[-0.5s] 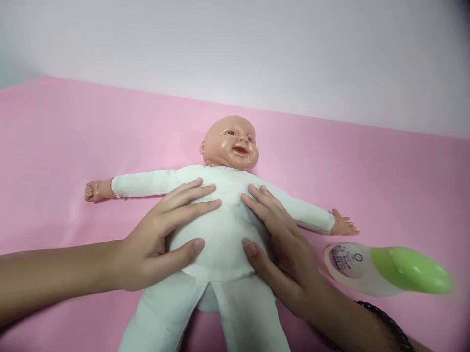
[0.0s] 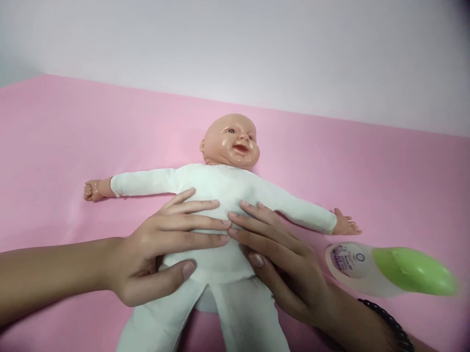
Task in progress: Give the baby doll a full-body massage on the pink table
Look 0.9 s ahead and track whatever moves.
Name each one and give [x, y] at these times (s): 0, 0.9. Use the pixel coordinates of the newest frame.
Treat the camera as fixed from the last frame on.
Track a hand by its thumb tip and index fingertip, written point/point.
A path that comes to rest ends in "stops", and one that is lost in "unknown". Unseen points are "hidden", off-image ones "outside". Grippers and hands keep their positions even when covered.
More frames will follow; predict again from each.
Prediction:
left hand: [189, 261]/[237, 241] [187, 246]/[230, 227]

